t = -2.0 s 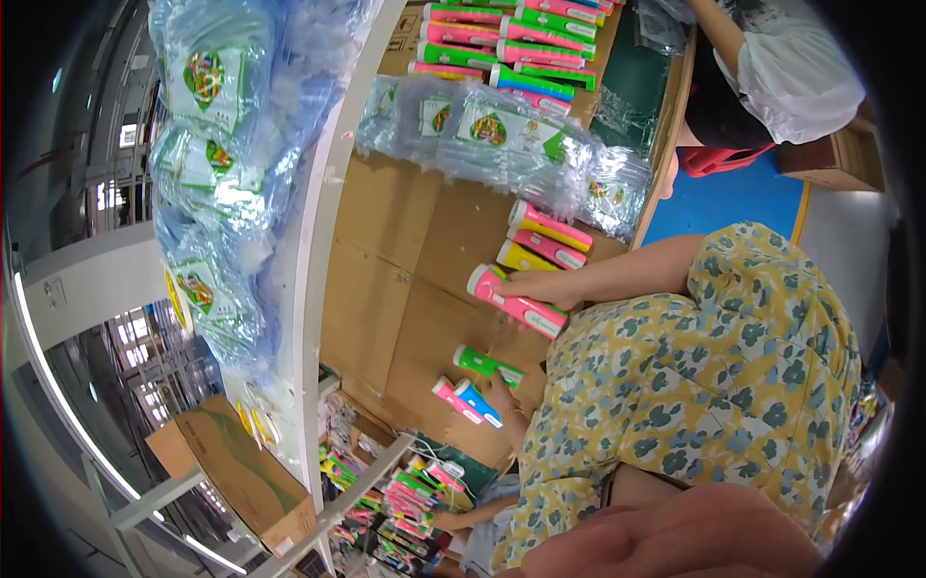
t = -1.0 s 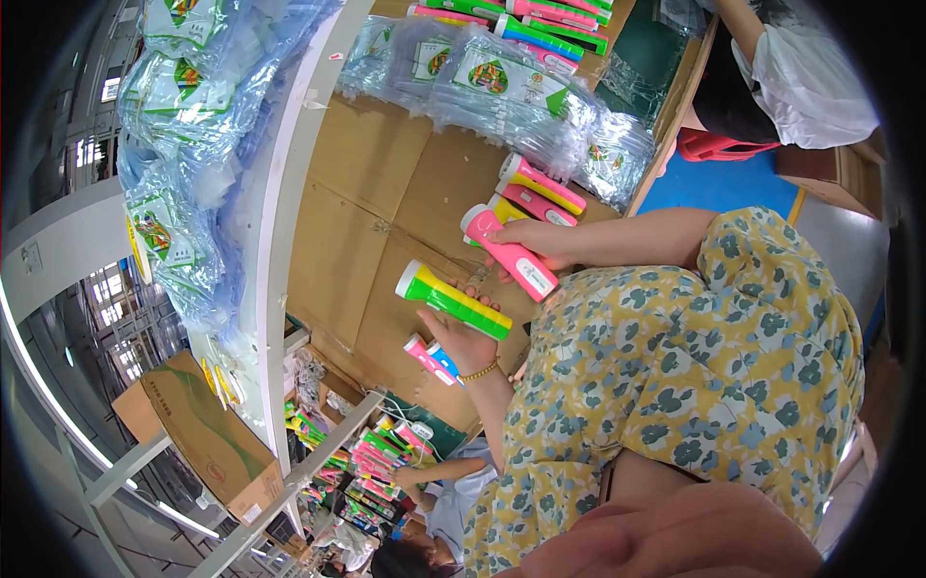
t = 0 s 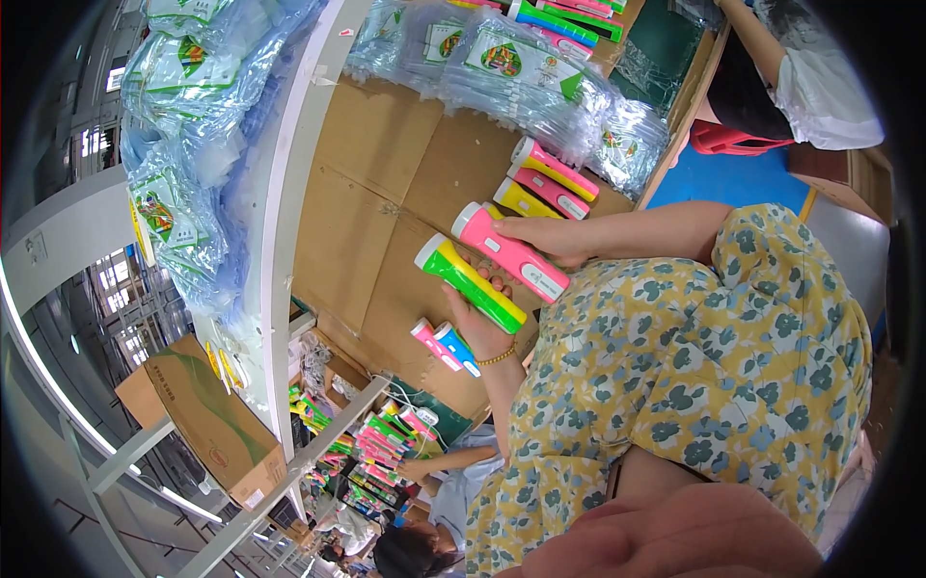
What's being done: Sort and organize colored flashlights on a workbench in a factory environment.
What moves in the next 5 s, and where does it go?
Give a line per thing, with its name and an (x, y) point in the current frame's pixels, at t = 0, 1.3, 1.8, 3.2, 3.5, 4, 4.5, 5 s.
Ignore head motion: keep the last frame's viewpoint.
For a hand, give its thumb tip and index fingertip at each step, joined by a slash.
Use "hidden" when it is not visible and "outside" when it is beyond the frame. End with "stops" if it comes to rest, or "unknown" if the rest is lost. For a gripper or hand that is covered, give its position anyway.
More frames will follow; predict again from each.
pink and green flashlight: (511, 253) (500, 249) (506, 237) (524, 213) (519, 211) (525, 215) (515, 213) (513, 212)
green and yellow flashlight: (472, 285) (467, 299) (472, 274) (480, 278) (477, 271) (499, 263) (487, 265) (483, 262)
left hand: (441, 286)/(465, 261) (433, 305)/(457, 269) (452, 286)/(463, 251) (450, 289)/(472, 255) (457, 286)/(469, 255) (502, 277)/(486, 260) (485, 275)/(477, 261) (485, 271)/(476, 259)
right hand: (491, 227)/(483, 249) (505, 237)/(473, 236) (500, 215)/(484, 231) (516, 199)/(503, 222) (513, 192)/(501, 223) (518, 191)/(497, 216) (514, 185)/(488, 212) (514, 187)/(490, 213)

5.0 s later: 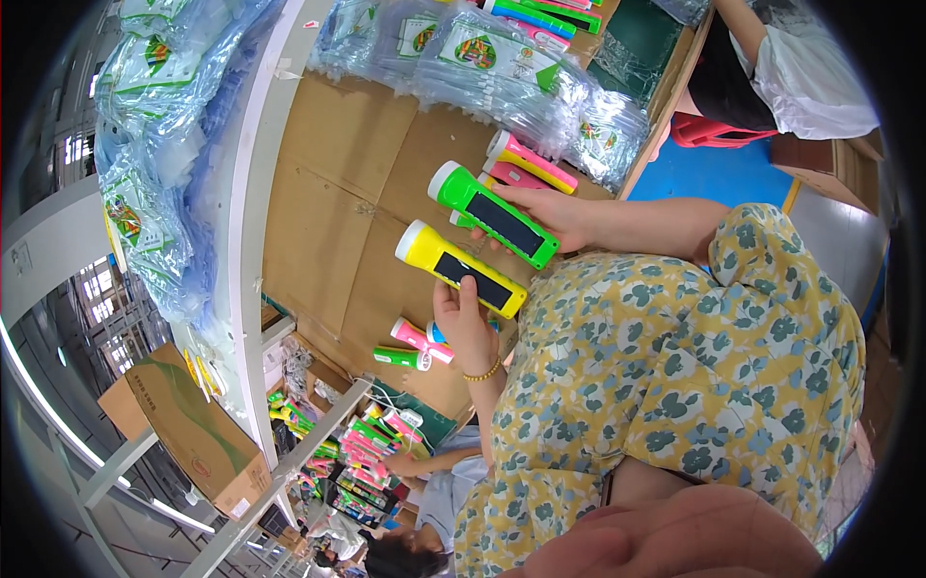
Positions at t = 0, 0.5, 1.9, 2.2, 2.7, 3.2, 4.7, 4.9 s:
pink and green flashlight: (495, 215) (491, 235) (453, 132) stops
green and yellow flashlight: (463, 270) (462, 215) (434, 109) stops
blue and green flashlight: (440, 332) (440, 332) (458, 311) (453, 280) (460, 246) (474, 243) (483, 249) (489, 246)
pink and yellow flashlight: (422, 341) (422, 341) (435, 317) (424, 257) (438, 291) (442, 292) (447, 297) (449, 296)
left hand: (465, 278)/(455, 264) (478, 270)/(462, 251) (457, 307)/(448, 312) (454, 285)/(449, 273) (451, 305)/(440, 276) (462, 300)/(425, 282) (416, 299)/(437, 270) (417, 298)/(440, 268)
right hand: (494, 187)/(469, 216) (476, 224)/(467, 229) (474, 282)/(464, 266) (480, 302)/(459, 271) (470, 282)/(465, 254) (463, 217)/(456, 237) (463, 227)/(466, 251) (466, 229)/(467, 249)

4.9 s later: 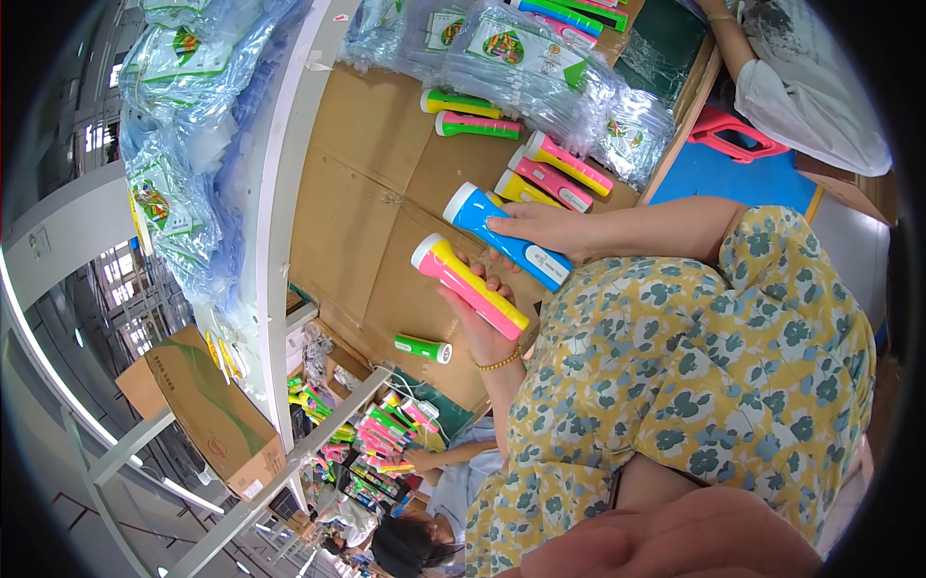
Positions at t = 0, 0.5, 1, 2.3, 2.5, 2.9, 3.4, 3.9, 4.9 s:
blue and green flashlight: (508, 237) (497, 251) (500, 239) (511, 233) (507, 227) (507, 226) (510, 199) (491, 130) (467, 152)
pink and yellow flashlight: (470, 286) (466, 293) (470, 278) (482, 272) (478, 273) (475, 272) (477, 280) (407, 357) (455, 177)
yellow and pink flashlight: hidden hidden hidden hidden hidden (529, 250) (529, 250) (529, 250) (514, 262)
left hand: (439, 287)/(463, 258) (435, 295)/(456, 258) (449, 283)/(461, 248) (483, 287)/(466, 257) (475, 285)/(464, 256) (471, 285)/(459, 258) (471, 285)/(451, 265) (388, 380)/(366, 348) (440, 190)/(433, 182)
right hand: (489, 221)/(489, 241) (497, 253)/(483, 224) (493, 218)/(486, 230) (501, 201)/(486, 233) (499, 199)/(480, 231) (498, 196)/(482, 235) (500, 221)/(487, 196) (471, 140)/(456, 109) (486, 250)/(476, 250)

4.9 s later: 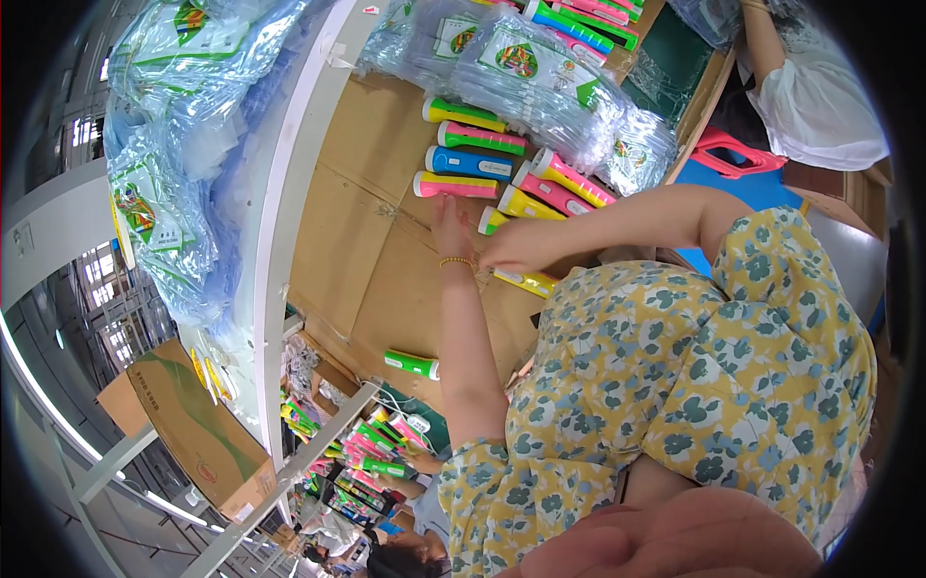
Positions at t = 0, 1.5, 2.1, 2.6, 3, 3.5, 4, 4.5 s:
green and yellow flashlight: (412, 364) (489, 289) (534, 284) (490, 317) (492, 311) (486, 303) (482, 307) (491, 300)
yellow and pink flashlight: (524, 279) (508, 258) (517, 264) (524, 255) (529, 254) (522, 253) (511, 261) (520, 266)
left hand: (448, 200)/(440, 191) (488, 321)/(474, 290) (544, 303)/(507, 275) (459, 315)/(482, 287) (456, 310)/(483, 283) (456, 300)/(479, 273) (449, 306)/(478, 273) (465, 297)/(489, 265)
right hand: (499, 266)/(488, 265) (505, 241)/(493, 267) (518, 246)/(508, 274) (518, 227)/(507, 259) (523, 230)/(509, 257) (516, 232)/(499, 254) (516, 243)/(494, 251) (518, 262)/(503, 250)

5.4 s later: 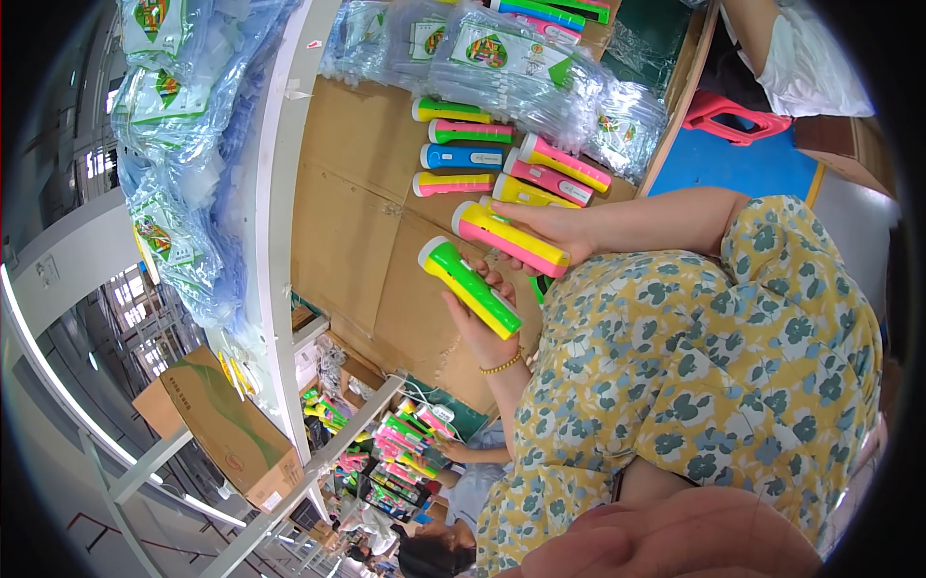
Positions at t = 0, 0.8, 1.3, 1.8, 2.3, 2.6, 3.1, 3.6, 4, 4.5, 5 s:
green and yellow flashlight: (470, 288) (476, 270) (475, 269) (465, 278) (477, 288) (473, 289) (468, 283) (389, 398) (437, 242) (436, 202) (436, 202)
yellow and pink flashlight: (511, 238) (510, 235) (507, 227) (505, 232) (519, 244) (522, 205) (527, 161) (617, 51) (457, 108) (458, 146) (464, 149)
green and yellow flashlight: (540, 288) (540, 288) (540, 288) (540, 288) (540, 288) (540, 288) (540, 288) (540, 288) (540, 288) (540, 288) (521, 256)
left hand: (448, 292)/(465, 258) (467, 284)/(460, 254) (467, 282)/(462, 255) (472, 282)/(461, 256) (505, 280)/(467, 264) (506, 280)/(468, 265) (500, 280)/(462, 262) (415, 424)/(361, 406) (416, 239)/(415, 239) (473, 227)/(464, 219) (536, 267)/(512, 255)
right hand: (495, 216)/(490, 243) (507, 211)/(485, 236) (505, 200)/(486, 230) (504, 205)/(484, 230) (517, 256)/(494, 229) (509, 196)/(485, 170) (529, 196)/(497, 152) (690, 56)/outside (444, 128)/(447, 97) (464, 139)/(445, 102) (526, 247)/(510, 243)

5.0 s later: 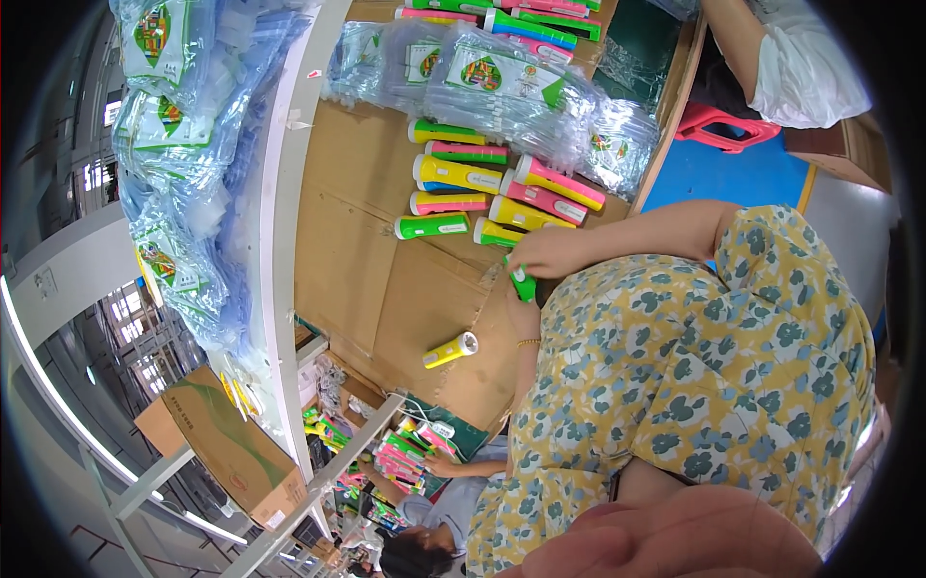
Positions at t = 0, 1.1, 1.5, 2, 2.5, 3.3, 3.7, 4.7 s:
green and yellow flashlight: (522, 282) (543, 244) (548, 236) (561, 214) (551, 228) (548, 236) (549, 240) (490, 386)
yellow and green flashlight: (450, 350) (472, 314) (484, 311) (493, 309) (498, 299) (488, 277) (497, 300) (460, 358)
left hand: (535, 286)/(511, 274) (476, 318)/(462, 310) (489, 319)/(465, 310) (465, 302)/(487, 283) (471, 298)/(485, 273) (504, 279)/(485, 275) (475, 288)/(486, 278) (435, 331)/(453, 301)
right hand: (525, 268)/(509, 264) (526, 232)/(519, 251) (536, 209)/(516, 229) (541, 183)/(529, 199) (528, 202)/(517, 216) (532, 209)/(521, 225) (533, 213)/(523, 230) (494, 277)/(490, 281)

